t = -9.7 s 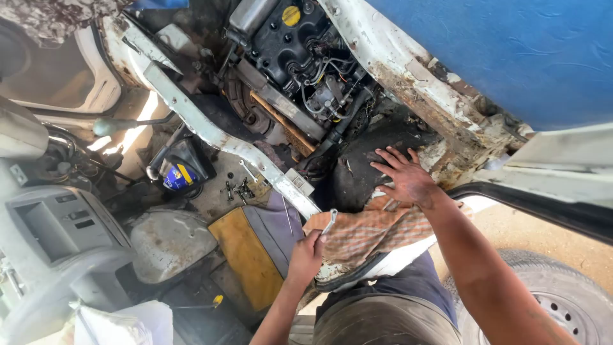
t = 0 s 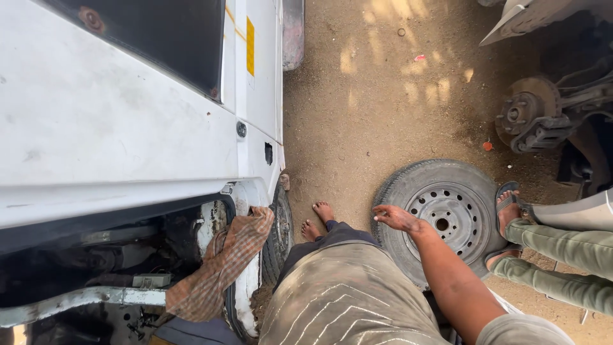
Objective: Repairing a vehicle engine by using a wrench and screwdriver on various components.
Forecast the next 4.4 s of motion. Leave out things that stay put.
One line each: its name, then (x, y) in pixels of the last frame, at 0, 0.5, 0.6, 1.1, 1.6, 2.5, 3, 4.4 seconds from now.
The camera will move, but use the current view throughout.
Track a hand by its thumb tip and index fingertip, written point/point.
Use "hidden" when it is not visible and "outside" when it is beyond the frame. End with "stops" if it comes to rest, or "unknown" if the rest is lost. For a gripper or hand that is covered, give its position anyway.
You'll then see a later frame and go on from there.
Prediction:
silver double-ended ring wrench: hidden hidden hidden outside (170, 331) (102, 320) (118, 280) outside
right hand: (374, 219)/(373, 209) (372, 209)/(369, 201) (370, 214)/(368, 205) (362, 224)/(360, 215) (300, 261)/(287, 248) (187, 276)/(181, 267) (187, 276)/(182, 266) (146, 241)/(147, 215)

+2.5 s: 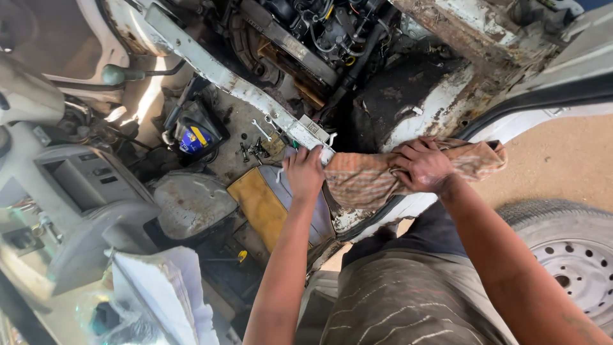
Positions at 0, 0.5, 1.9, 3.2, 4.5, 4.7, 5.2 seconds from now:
silver double-ended ring wrench: (301, 156) (318, 128) outside outside outside outside outside
left hand: (317, 156)/(319, 149) (327, 131)/(335, 121) outside outside outside outside outside
right hand: (397, 175)/(396, 164) (393, 174)/(391, 161) (355, 108)/(367, 83) (355, 114)/(368, 92) (357, 117)/(371, 95) stops

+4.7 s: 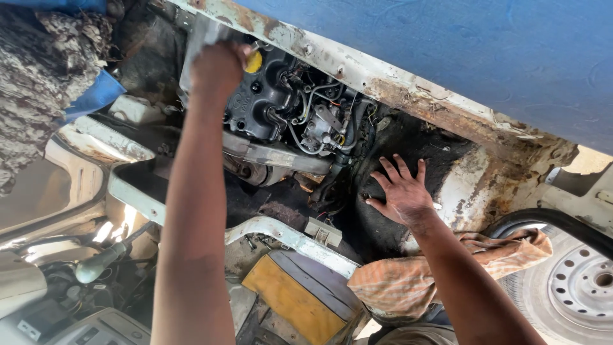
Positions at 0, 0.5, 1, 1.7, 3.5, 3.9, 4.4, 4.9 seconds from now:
silver double-ended ring wrench: (222, 72) (253, 80) (203, 43) (293, 82) (284, 84) (250, 77) hidden hidden
left hand: (247, 47)/(230, 59) (258, 61)/(268, 73) (235, 31)/(232, 37) (298, 68)/(299, 79) (289, 68)/(279, 78) (261, 51)/(269, 55) unknown

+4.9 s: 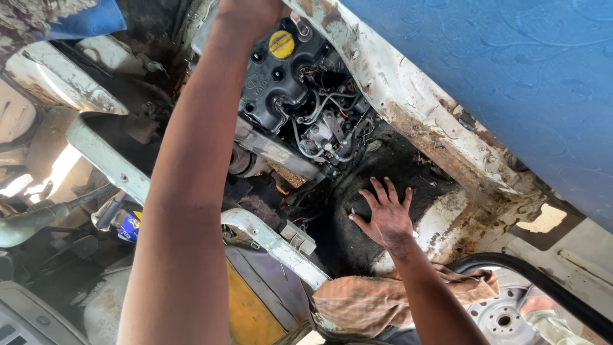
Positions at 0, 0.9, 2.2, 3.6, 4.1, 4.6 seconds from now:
silver double-ended ring wrench: hidden (236, 27) (304, 74) hidden hidden hidden

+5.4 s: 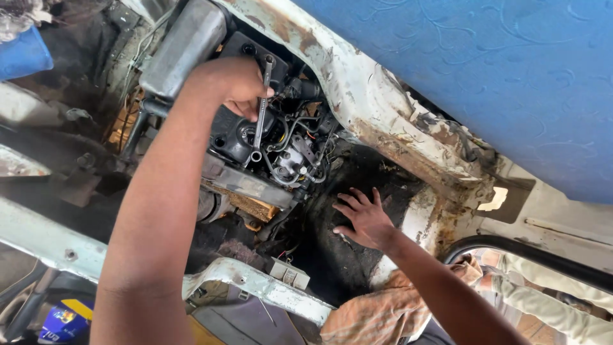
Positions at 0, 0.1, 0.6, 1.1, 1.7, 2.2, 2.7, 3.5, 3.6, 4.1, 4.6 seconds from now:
silver double-ended ring wrench: (262, 108) (258, 107) (255, 110) (219, 36) (212, 34) (214, 40) (224, 49) (304, 98) (313, 103) (221, 67) (227, 64)
left hand: (270, 93)/(257, 110) (271, 85)/(259, 97) (265, 69)/(261, 78) (247, 49)/(242, 49) (232, 42)/(234, 38) (237, 47)/(234, 47) (257, 52)/(242, 48) (287, 90)/(293, 94) (288, 79)/(297, 87) (270, 63)/(255, 51) (265, 63)/(247, 50)

